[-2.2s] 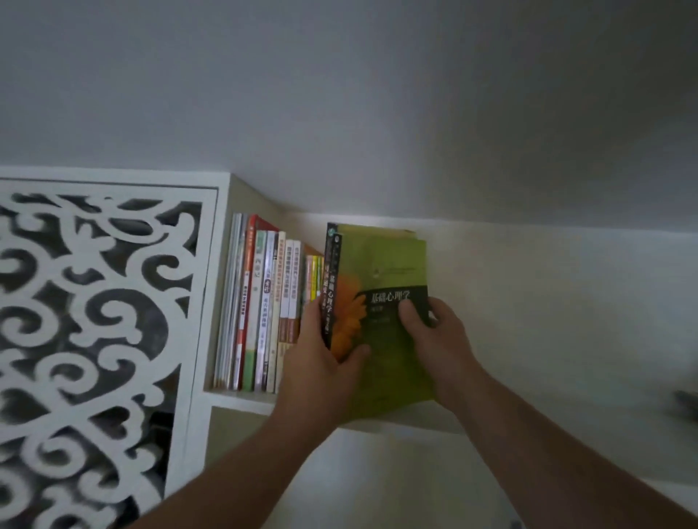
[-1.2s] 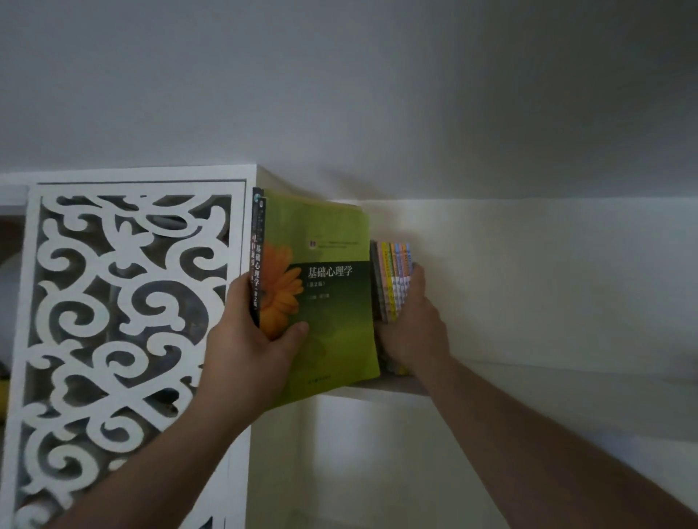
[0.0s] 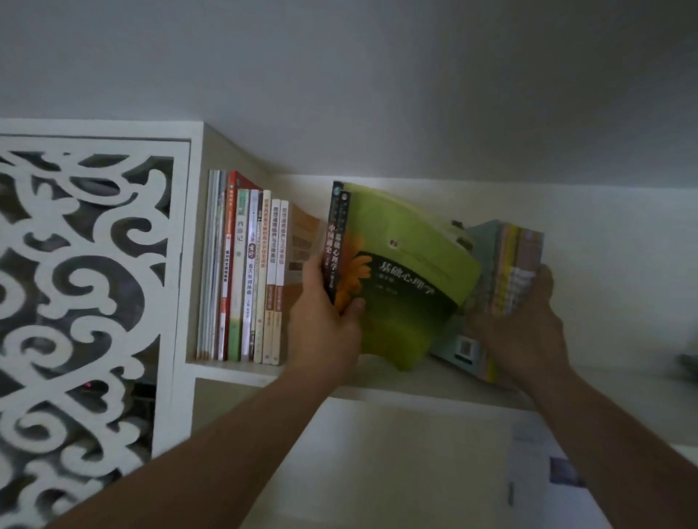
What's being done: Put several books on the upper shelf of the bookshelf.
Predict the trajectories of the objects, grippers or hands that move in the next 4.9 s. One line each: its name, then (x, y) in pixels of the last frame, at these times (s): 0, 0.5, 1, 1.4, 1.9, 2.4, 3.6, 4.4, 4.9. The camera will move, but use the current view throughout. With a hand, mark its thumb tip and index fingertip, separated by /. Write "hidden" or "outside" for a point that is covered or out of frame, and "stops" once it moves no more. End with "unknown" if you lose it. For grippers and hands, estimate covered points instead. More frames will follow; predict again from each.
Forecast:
pair of green textbooks with dark spines: (393, 278) (319, 268) (298, 277) (291, 274) stops
set of thin colorful booklets: (502, 294) (429, 297) (330, 288) (326, 291) (329, 301) stops
left hand: (361, 301)/(333, 245) (340, 314)/(306, 244) (311, 333)/(288, 266) (295, 324)/(287, 271) (308, 378)/(305, 329) outside outside outside outside
right hand: (468, 305)/(540, 261) (406, 314)/(457, 254) (302, 300)/(352, 240) (309, 329)/(331, 272) (329, 384)/(340, 357) outside outside outside outside

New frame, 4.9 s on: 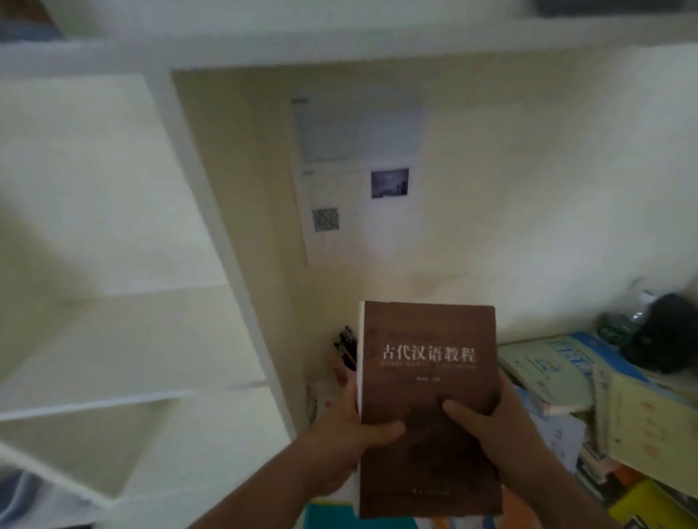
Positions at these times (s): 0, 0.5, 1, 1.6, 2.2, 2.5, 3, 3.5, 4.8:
brown textbook with white spine: (429, 409) hidden outside outside hidden hidden hidden hidden hidden

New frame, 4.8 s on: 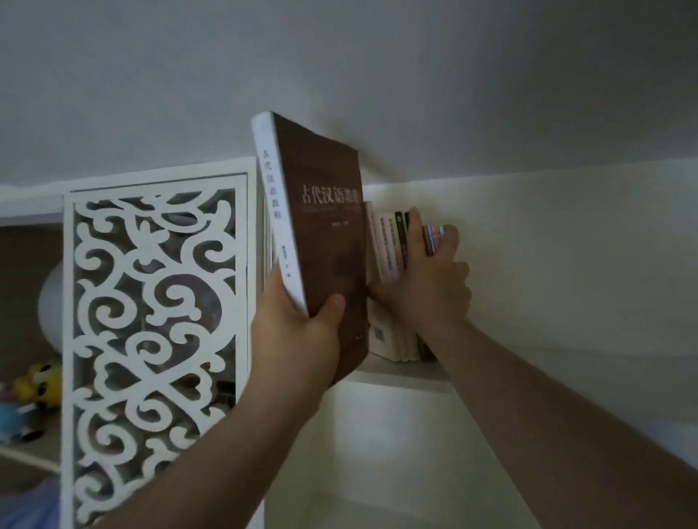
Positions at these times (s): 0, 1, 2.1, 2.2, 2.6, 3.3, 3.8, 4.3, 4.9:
pair of green textbooks with dark spines: (404, 240) (395, 250) (406, 284) (409, 284) (409, 285) (385, 273) stops
set of thin colorful booklets: (433, 245) (430, 246) (434, 283) (440, 285) (442, 288) (429, 269) stops
brown textbook with white spine: (318, 251) (336, 263) (332, 265) (335, 267) (336, 274) (146, 232) (164, 234) (231, 231) (286, 272)
group of cream-spined books: (387, 278) (383, 280) (381, 283) (377, 281) (378, 281) (359, 265) (359, 265) (395, 293) (385, 248)
group of green and lavender-spined books: (299, 268) (299, 268) (299, 268) (299, 268) (299, 268) (297, 282) (310, 283) (358, 284) (336, 283)
left hand: (334, 294)/(313, 254) (349, 297)/(321, 269) (341, 304)/(321, 290) (342, 309)/(323, 292) (340, 275)/(327, 244) (155, 227)/(125, 173) (183, 225)/(147, 180) (243, 223)/(213, 185) (305, 260)/(283, 223)
right hand: (362, 282)/(417, 209) (362, 282)/(413, 211) (401, 330)/(441, 259) (402, 331)/(438, 264) (401, 328)/(439, 267) (274, 290)/(309, 228) (300, 282)/(293, 204) (340, 259)/(343, 242) (318, 280)/(316, 227)

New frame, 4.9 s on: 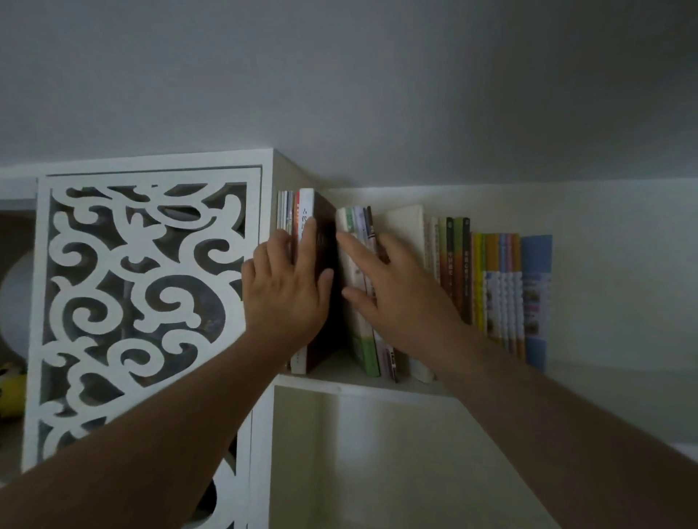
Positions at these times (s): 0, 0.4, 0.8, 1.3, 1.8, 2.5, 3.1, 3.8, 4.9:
pair of green textbooks with dark spines: (459, 273) (459, 273) (431, 299) (381, 295) (377, 244) stops
set of thin colorful booklets: (507, 297) (507, 297) (477, 309) (419, 303) (425, 296) (432, 294) stops
brown textbook with white spine: (311, 278) (302, 275) (274, 274) stops
group of cream-spined books: (420, 256) (420, 256) (402, 290) (365, 293) (367, 325) stops
group of green and lavender-spined books: (365, 292) (359, 293) (352, 254) (332, 281) (342, 323) stops
left hand: (326, 266)/(302, 223) (331, 256)/(305, 216) (444, 307)/(378, 224) (377, 305)/(342, 236) (417, 330)/(409, 266) (426, 510)/(431, 430) outside outside outside
right hand: (344, 288)/(344, 229) (425, 290)/(423, 257) (484, 296)/(464, 319) (401, 311)/(417, 293) (414, 317)/(428, 289) (471, 491)/(468, 428) outside outside outside

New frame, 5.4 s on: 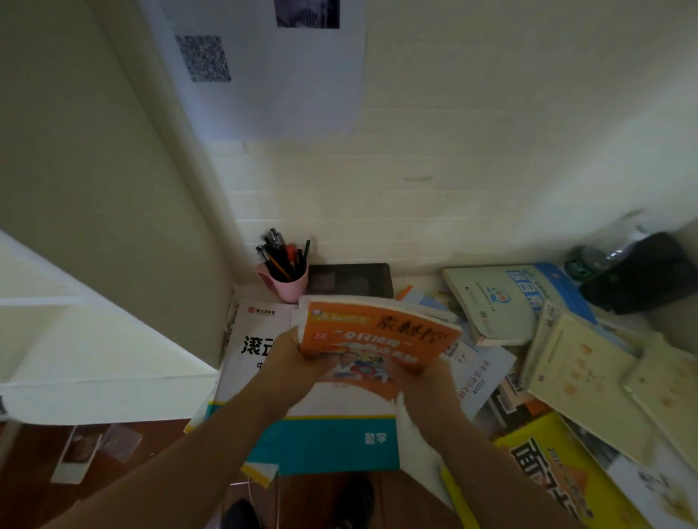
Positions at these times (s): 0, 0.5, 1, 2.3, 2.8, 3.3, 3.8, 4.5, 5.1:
orange magazine bundle: (371, 347) (339, 350) hidden hidden hidden hidden hidden hidden hidden
left hand: (341, 363)/(343, 345) (309, 377)/(319, 360) unknown
right hand: (389, 366)/(386, 361) (368, 359)/(367, 344) unknown

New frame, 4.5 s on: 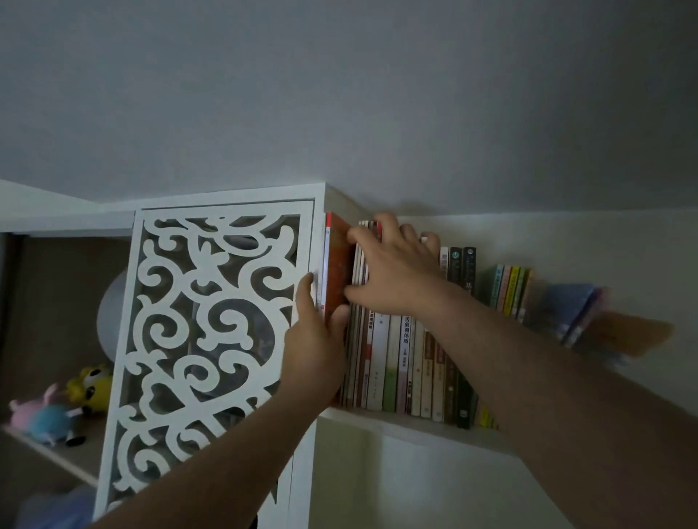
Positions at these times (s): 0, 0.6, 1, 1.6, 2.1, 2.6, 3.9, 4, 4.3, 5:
pair of green textbooks with dark spines: (462, 327) (444, 303) (444, 303) (444, 303) (444, 303) (444, 303) hidden hidden hidden hidden
set of thin colorful booklets: (540, 316) (540, 316) (540, 316) (632, 376) (480, 333) (455, 343) hidden hidden hidden hidden
brown textbook with white spine: (380, 344) (374, 303) (374, 303) (374, 303) (374, 303) (374, 303) hidden hidden hidden hidden
orange magazine bundle: (334, 284) (344, 304) (333, 304) (333, 304) (333, 304) (333, 304) hidden hidden hidden hidden
group of cream-spined books: (430, 365) (429, 318) (429, 318) (429, 318) (429, 318) (429, 318) hidden hidden hidden hidden
group of green and lavender-spined books: (399, 354) (398, 316) (398, 316) (398, 316) (398, 316) (398, 316) hidden hidden hidden hidden
group of thin gray and red-spined magazines: (360, 322) (354, 305) (354, 305) (354, 305) (354, 305) (354, 305) hidden hidden hidden hidden
left hand: (341, 301)/(317, 269) (356, 328)/(334, 313) (539, 376)/(546, 338) (571, 396)/(612, 316) (504, 373)/(500, 300) (467, 382)/(468, 312) outside outside unknown
right hand: (343, 291)/(349, 236) (567, 318)/(565, 252) (697, 391)/outside (670, 321)/(678, 314) (476, 320)/(464, 306) (451, 348)/(470, 302) outside unknown

